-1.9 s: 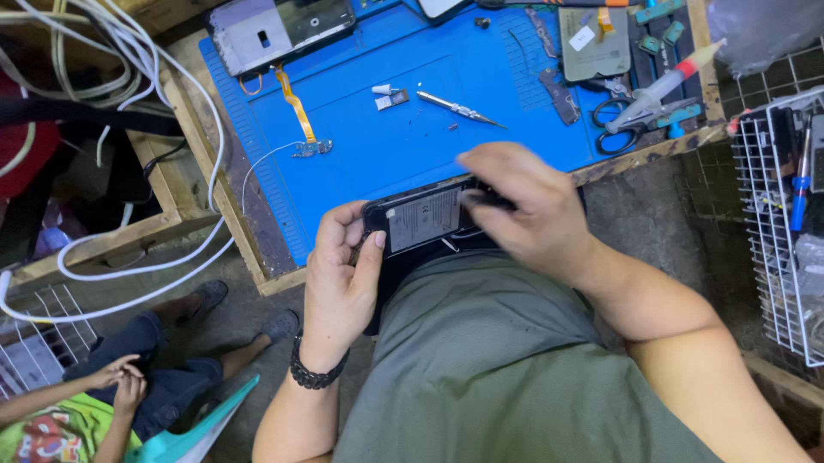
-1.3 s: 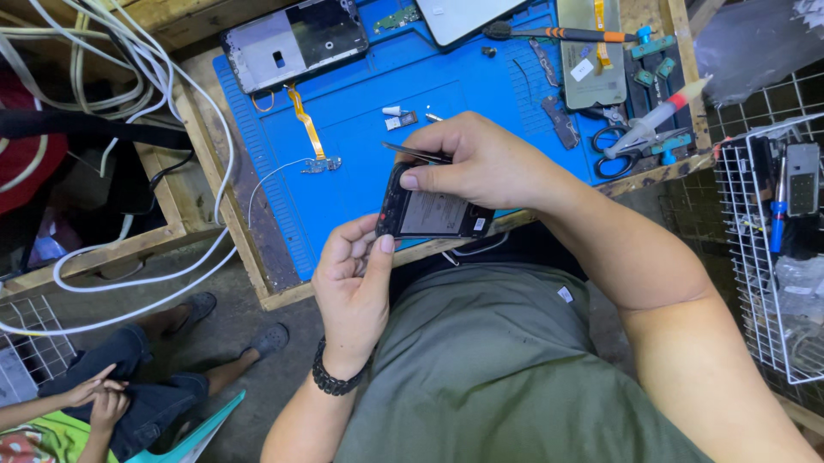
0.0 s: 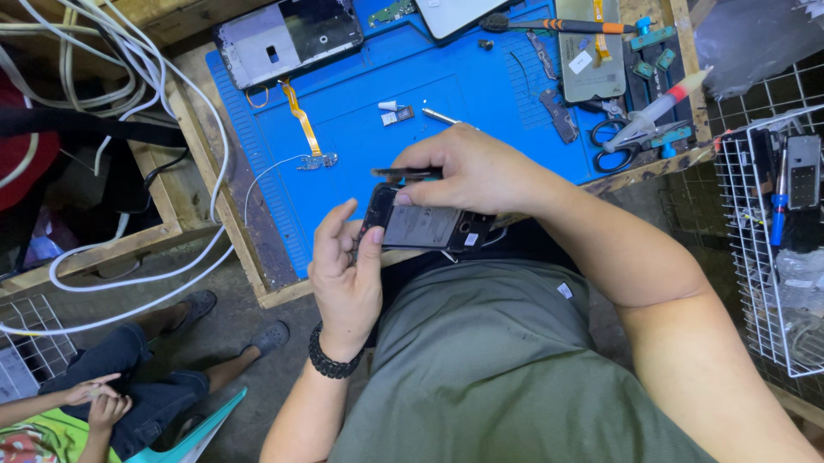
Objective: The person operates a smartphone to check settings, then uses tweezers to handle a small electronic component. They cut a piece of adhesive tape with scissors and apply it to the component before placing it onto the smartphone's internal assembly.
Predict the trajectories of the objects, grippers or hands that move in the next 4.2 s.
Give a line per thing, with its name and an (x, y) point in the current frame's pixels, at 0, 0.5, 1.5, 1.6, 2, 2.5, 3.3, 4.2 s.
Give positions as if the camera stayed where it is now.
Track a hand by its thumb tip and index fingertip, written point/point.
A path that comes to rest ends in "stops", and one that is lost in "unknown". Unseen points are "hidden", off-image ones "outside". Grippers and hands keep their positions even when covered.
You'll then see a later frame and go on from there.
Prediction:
black smartphone with open back: (427, 223) (442, 244) (358, 199) (365, 209) (385, 238) (393, 241) (396, 229) (402, 228)
black tweezers: (412, 172) (397, 189) (427, 181) (423, 188) (416, 200) (421, 200) (434, 180) (441, 174)
left hand: (376, 233)/(354, 205) (385, 268)/(376, 219) (394, 261)/(397, 255) (401, 269)/(404, 262) (415, 291)/(419, 287) (422, 301)/(427, 287) (370, 274)/(415, 266) (367, 278)/(412, 264)
right hand: (407, 204)/(395, 181) (397, 217)/(398, 212) (412, 205)/(396, 187) (402, 209)/(385, 187) (404, 227)/(388, 163) (409, 222)/(390, 170) (419, 201)/(411, 155) (426, 194)/(419, 152)

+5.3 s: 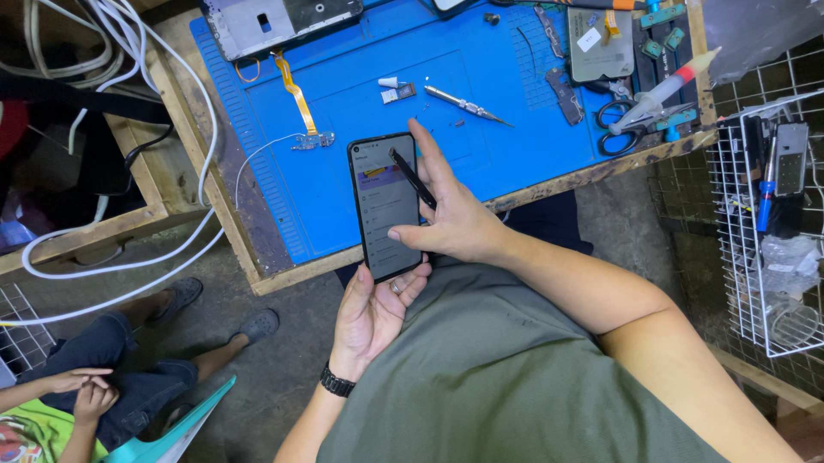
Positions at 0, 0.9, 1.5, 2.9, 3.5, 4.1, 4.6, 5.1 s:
left hand: (361, 267)/(398, 242) (359, 268)/(394, 245) (358, 268)/(392, 244) (360, 273)/(398, 248) (368, 270)/(400, 264) (377, 275)/(400, 270) (381, 276)/(401, 274) (386, 278)/(403, 278)
right hand: (396, 234)/(413, 121) (391, 250)/(405, 131) (395, 246)/(406, 129) (413, 217)/(410, 132) (405, 223)/(411, 136) (399, 224)/(411, 137) (416, 219)/(410, 140) (397, 228)/(410, 142)

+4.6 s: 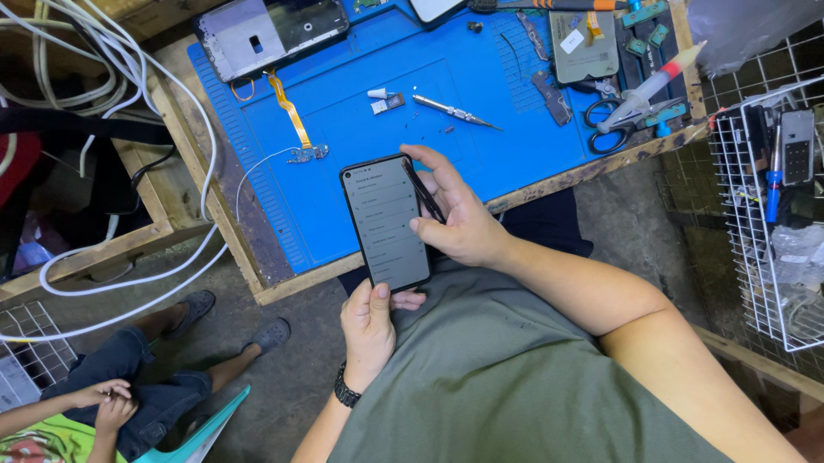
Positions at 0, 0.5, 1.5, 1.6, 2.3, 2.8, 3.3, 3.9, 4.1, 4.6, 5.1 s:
black smartphone with open back: (385, 224) (387, 224) (365, 203) (361, 199) (372, 210) (384, 218) (380, 221) (383, 216) (386, 217) stops
black tweezers: (425, 193) (420, 191) (438, 242) (435, 235) (443, 237) (454, 242) (457, 248) (458, 243) stops
left hand: (382, 282)/(403, 279) (387, 283)/(405, 283) (364, 274)/(390, 266) (364, 270)/(389, 260) (385, 278)/(405, 273) (400, 283)/(415, 280) (397, 287)/(412, 283) (395, 284)/(414, 281) (396, 282)/(414, 283) (393, 274)/(414, 275) (410, 275)/(420, 278)
right hand: (413, 225)/(403, 148) (395, 235)/(404, 150) (425, 271)/(410, 252) (421, 264)/(410, 252) (431, 264)/(415, 249) (441, 272)/(428, 258) (444, 278)/(428, 263) (445, 274)/(435, 263) (444, 272)/(434, 262) (439, 260)/(428, 250) (441, 265)/(433, 249)

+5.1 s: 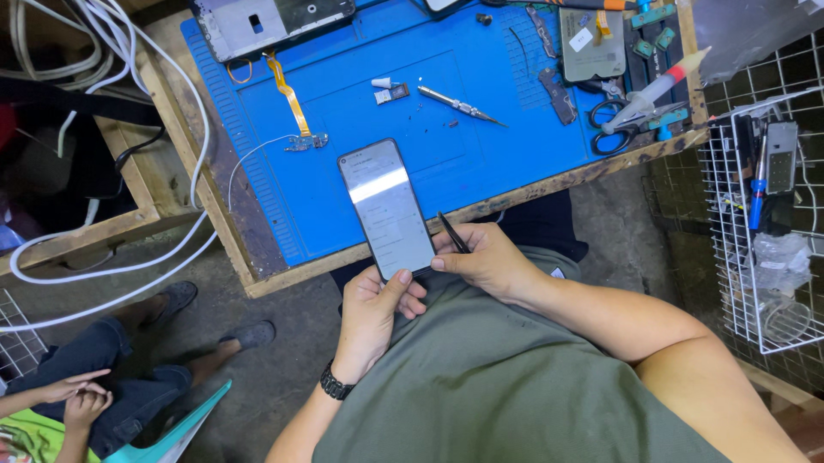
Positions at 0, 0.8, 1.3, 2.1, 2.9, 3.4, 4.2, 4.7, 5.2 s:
black tweezers: (455, 235) (403, 242) (422, 232) (428, 188) (406, 167) (462, 159) (442, 217) (449, 204) (445, 195)
small black speaker module: hidden hidden hidden hidden hidden hidden (317, 204) (326, 212) (333, 220)
left hand: (404, 271)/(414, 274) (407, 272)/(413, 272) (412, 275)/(419, 276) (410, 274)/(417, 279) (415, 272)/(422, 277) (366, 284)/(349, 300) (324, 246)/(314, 206) (332, 247)/(318, 203) (335, 241)/(327, 199)
right hand: (436, 262)/(428, 246) (424, 244)/(391, 214) (440, 236)/(412, 206) (442, 197)/(407, 160) (420, 184)/(382, 155) (456, 171)/(432, 148) (445, 239)/(435, 192) (449, 220)/(440, 182) (449, 208)/(440, 173)

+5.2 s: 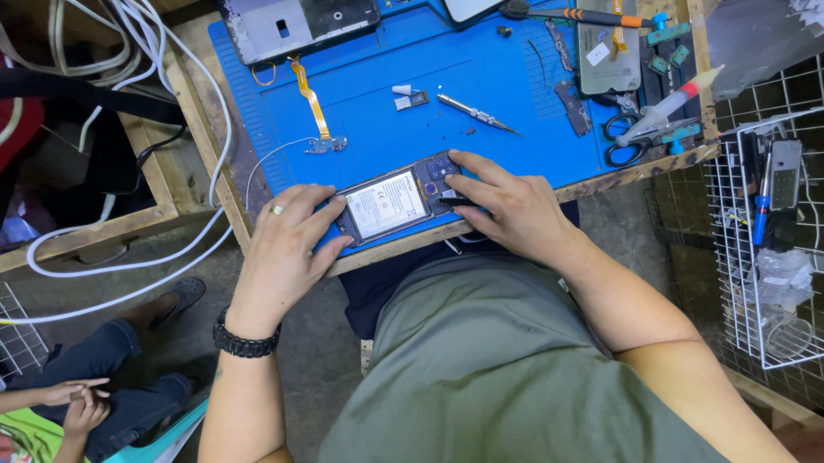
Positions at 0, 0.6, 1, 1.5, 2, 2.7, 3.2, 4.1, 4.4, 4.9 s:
black tweezers: (457, 202) (456, 201) (455, 202) (455, 203) (456, 205) (477, 210) (457, 219) (466, 234) stops
small black speaker module: (345, 223) (346, 223) (344, 222) (344, 222) (344, 222) (370, 234) (400, 236) (410, 259) stops
left hand: (347, 244)/(340, 202) (353, 255)/(336, 206) (351, 250)/(337, 209) (349, 249)/(335, 202) (348, 249)/(334, 210) (334, 232)/(348, 237) (395, 248)/(382, 217) (423, 258)/(412, 247) (425, 261)/(415, 250) (427, 260)/(416, 255)
right hand: (460, 214)/(452, 180) (459, 214)/(450, 179) (459, 215)/(452, 181) (460, 215)/(452, 181) (460, 215)/(452, 181) (457, 223)/(443, 211) (439, 235)/(424, 221) (443, 250)/(432, 244) stops

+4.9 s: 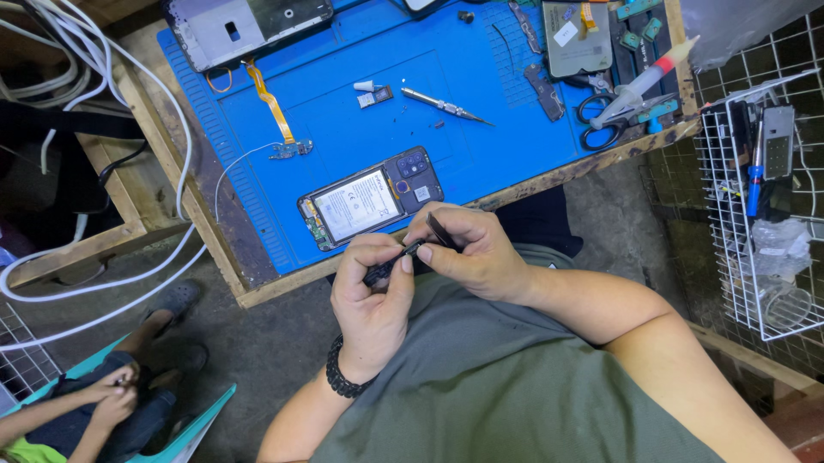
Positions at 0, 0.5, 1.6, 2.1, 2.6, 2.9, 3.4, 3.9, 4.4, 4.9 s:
black tweezers: (443, 233) (444, 238) (441, 227) (445, 234) (448, 247) (462, 244) (508, 224) (487, 256) (486, 262) (491, 263)
small black speaker module: (393, 262) (392, 266) (390, 257) (383, 245) (392, 246) (390, 248) (387, 248) (384, 252) (386, 253) (388, 259)
left hand: (408, 258)/(395, 254) (408, 262)/(395, 256) (406, 258)/(382, 240) (389, 248)/(370, 230) (397, 257)/(387, 230) (400, 256)/(377, 237) (405, 256)/(382, 234) (408, 259)/(376, 240) (409, 260)/(376, 245) (410, 266)/(380, 250)
right hand: (424, 252)/(410, 246) (425, 254)/(412, 249) (425, 251)/(414, 248) (424, 251)/(407, 239) (420, 263)/(412, 257) (429, 254)/(427, 238) (517, 235)/(478, 201) (462, 267)/(473, 246) (459, 270)/(469, 252) (462, 269)/(472, 253)

